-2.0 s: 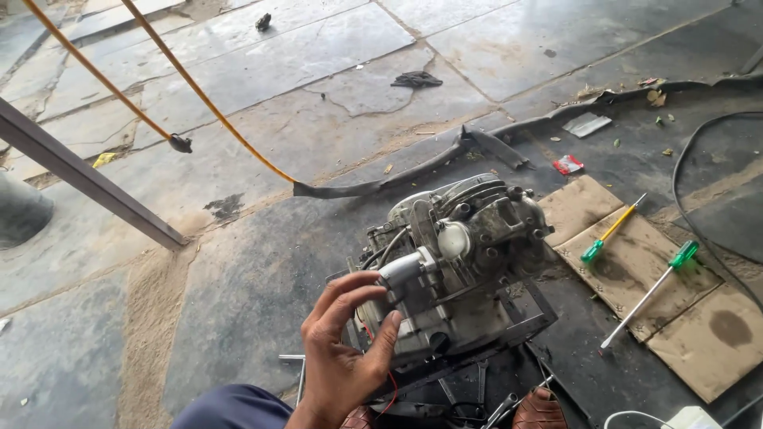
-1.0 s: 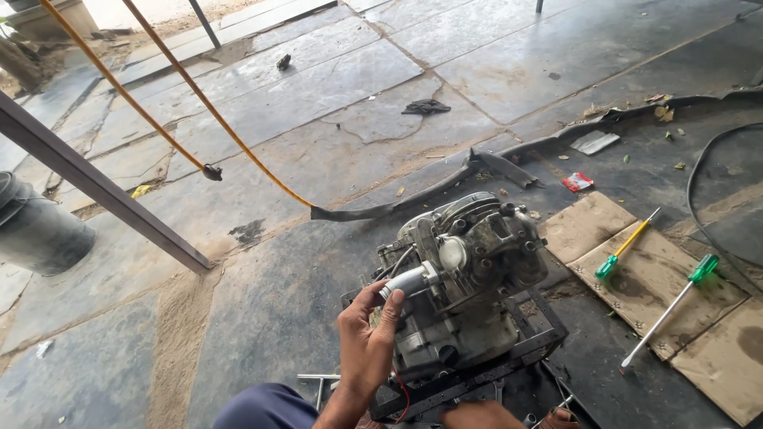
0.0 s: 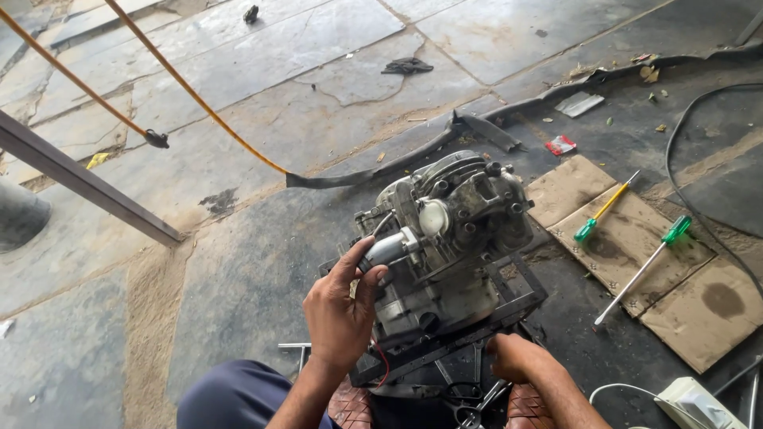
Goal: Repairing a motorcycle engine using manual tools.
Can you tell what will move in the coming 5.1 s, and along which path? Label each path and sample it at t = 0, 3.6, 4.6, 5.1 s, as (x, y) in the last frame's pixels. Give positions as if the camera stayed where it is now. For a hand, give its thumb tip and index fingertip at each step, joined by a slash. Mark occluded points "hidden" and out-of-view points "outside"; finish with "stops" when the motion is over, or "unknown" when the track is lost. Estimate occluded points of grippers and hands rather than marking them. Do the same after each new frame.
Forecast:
left hand: (381, 270)/(367, 243) (427, 252)/(424, 240) (428, 246)/(427, 238) outside/(432, 311)
right hand: (503, 372)/(492, 353) (408, 334)/(402, 324) (416, 307)/(390, 297) (409, 298)/(387, 297)

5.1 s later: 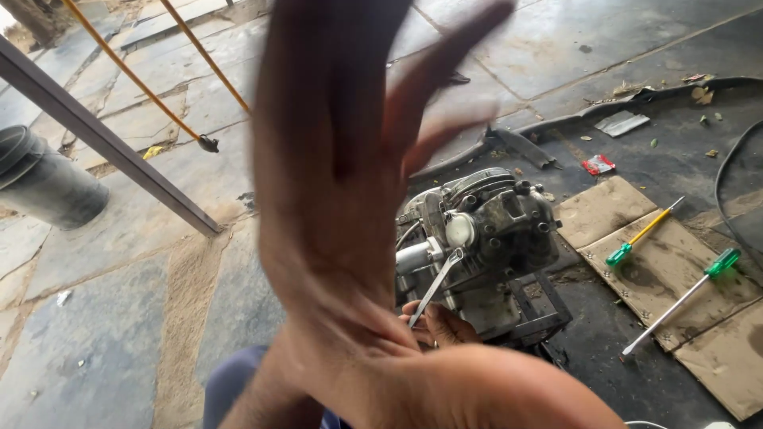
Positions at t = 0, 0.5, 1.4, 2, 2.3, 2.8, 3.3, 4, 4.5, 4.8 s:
silver ring spanner: (434, 290) hidden hidden (429, 322) (462, 276) (469, 303) (475, 332) (452, 353) (444, 344) (508, 327)
left hand: outside/(451, 334) outside/(299, 389) (375, 103)/(444, 81) (465, 353)/(435, 281) (452, 280)/(453, 261) (467, 276)/(460, 271) (456, 276)/(458, 271) (458, 271)/(457, 265) (456, 274)/(458, 266) (451, 275)/(454, 266)
right hand: (428, 317)/(406, 314) (462, 416)/(444, 396) (444, 401)/(434, 385) (443, 338)/(407, 337) (444, 323)/(415, 335) (447, 328)/(420, 359) (489, 368)/(478, 407) (444, 341)/(429, 357) (440, 349)/(423, 350) (504, 351)/(486, 351)

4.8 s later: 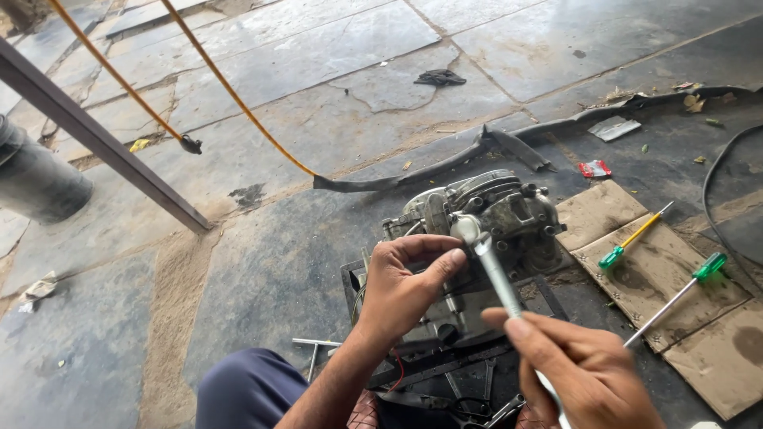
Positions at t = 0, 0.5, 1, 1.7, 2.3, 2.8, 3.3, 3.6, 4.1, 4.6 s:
silver ring spanner: (513, 310) (451, 333) (508, 314) (465, 332) (453, 322) (490, 322) (499, 316) (471, 323) (484, 322) (464, 324)
right hand: (508, 333)/(489, 334) (446, 336)/(434, 341) (508, 328)/(495, 340) (465, 335)/(454, 329) (459, 339)/(452, 328) (494, 343)/(489, 305) (494, 333)/(476, 319) (472, 339)/(458, 315) (486, 340)/(479, 322) (464, 337)/(450, 329)

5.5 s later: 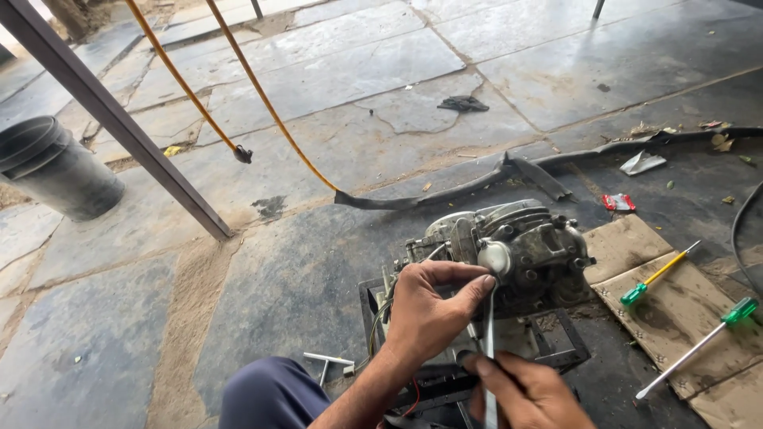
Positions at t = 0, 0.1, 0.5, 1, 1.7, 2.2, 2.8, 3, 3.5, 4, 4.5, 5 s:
silver ring spanner: (490, 350) (520, 341) (493, 351) (530, 329) (521, 343) (476, 352) (473, 353) (512, 344) (471, 354) (493, 355) (509, 349) (513, 343)
right hand: (490, 365)/(478, 361) (525, 367)/(511, 363) (489, 374)/(485, 363) (542, 373)/(531, 353) (518, 370)/(510, 368) (480, 373)/(466, 360) (467, 374)/(458, 356) (501, 363)/(493, 354) (471, 371)/(454, 349) (489, 360)/(475, 345) (514, 371)/(506, 341) (515, 365)/(506, 345)

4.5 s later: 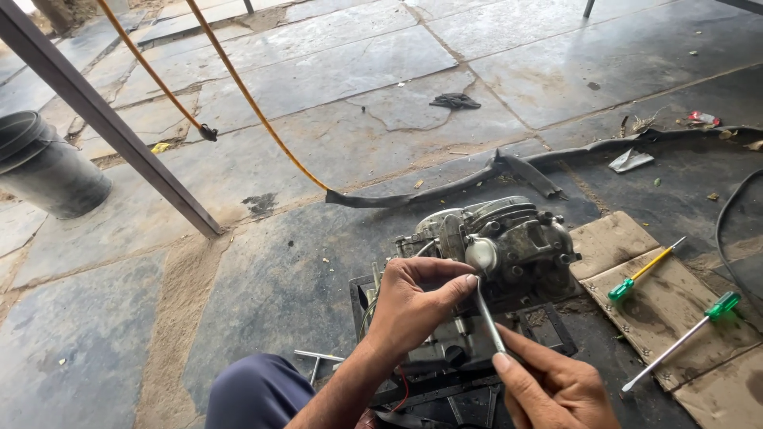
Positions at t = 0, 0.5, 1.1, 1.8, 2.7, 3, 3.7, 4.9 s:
silver ring spanner: (497, 341) (502, 334) (502, 333) (503, 338) (505, 326) (474, 331) (470, 336) (440, 341)
right hand: (503, 362)/(495, 333) (503, 356)/(495, 337) (503, 359)/(496, 338) (500, 355)/(487, 346) (518, 361)/(510, 332) (472, 357)/(470, 333) (468, 364)/(464, 343) (450, 351)/(445, 320)

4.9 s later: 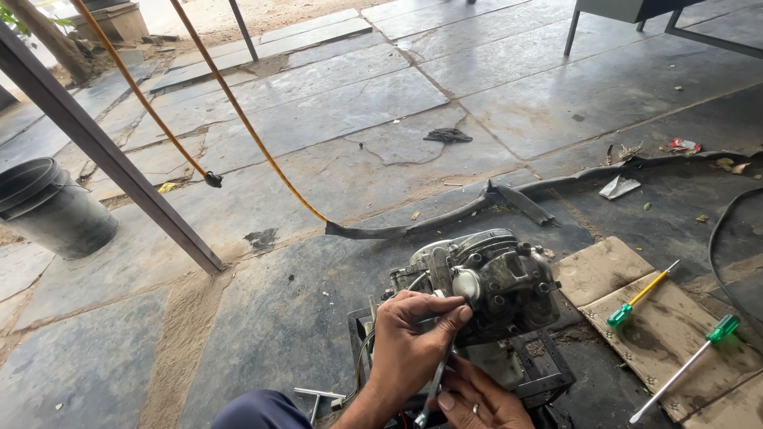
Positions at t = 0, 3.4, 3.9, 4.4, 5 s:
silver ring spanner: (438, 375) (437, 359) (441, 354) (486, 347) (459, 355)
left hand: (466, 314)/(463, 305) (452, 289)/(453, 269) (448, 288)/(452, 268) (446, 280)/(449, 267) (442, 277)/(453, 273)
right hand: (448, 386)/(444, 354) (442, 403)/(430, 383) (445, 383)/(425, 400) (510, 361)/(503, 413) (473, 391)/(464, 424)

